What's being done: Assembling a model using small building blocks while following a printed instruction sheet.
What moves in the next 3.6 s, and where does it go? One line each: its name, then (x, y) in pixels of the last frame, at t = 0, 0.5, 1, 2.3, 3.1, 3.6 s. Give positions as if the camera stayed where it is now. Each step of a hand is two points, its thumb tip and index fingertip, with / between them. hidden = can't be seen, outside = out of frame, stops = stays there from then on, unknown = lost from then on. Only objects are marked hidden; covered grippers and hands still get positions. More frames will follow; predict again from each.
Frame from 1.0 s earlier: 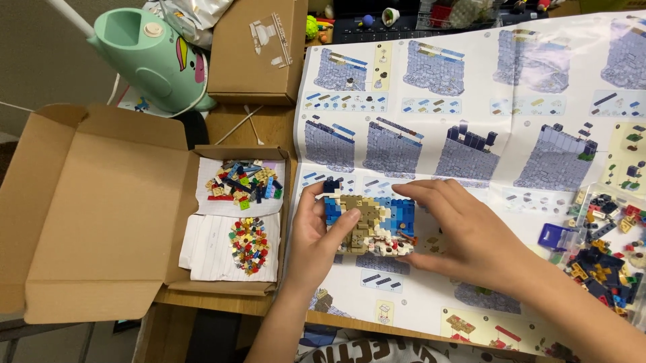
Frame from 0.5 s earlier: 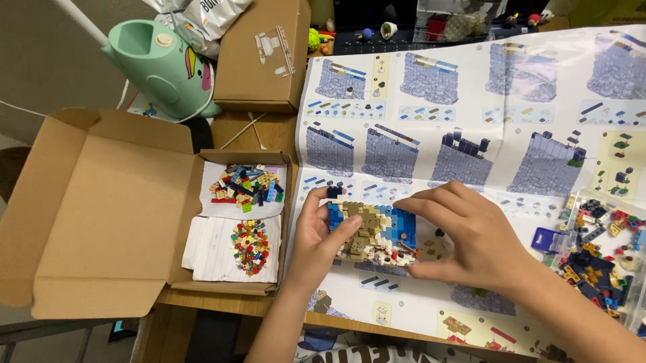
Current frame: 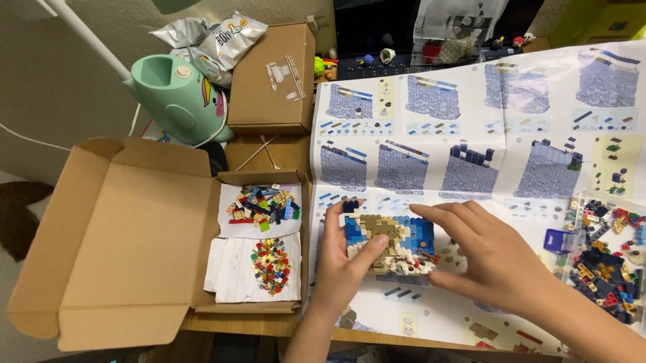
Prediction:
partly built blue, tan and white block model: (390, 243) (382, 241) (389, 248) (395, 251) stops
left hand: (386, 237)/(356, 199) (373, 233)/(358, 206) (372, 235)/(353, 209) (382, 243)/(368, 212) (388, 242)/(381, 216) (389, 240)/(390, 219)
right hand: (424, 274)/(415, 209) (435, 234)/(437, 196) (426, 233)/(415, 219) (430, 234)/(412, 221) (432, 233)/(415, 227) (431, 233)/(408, 227)

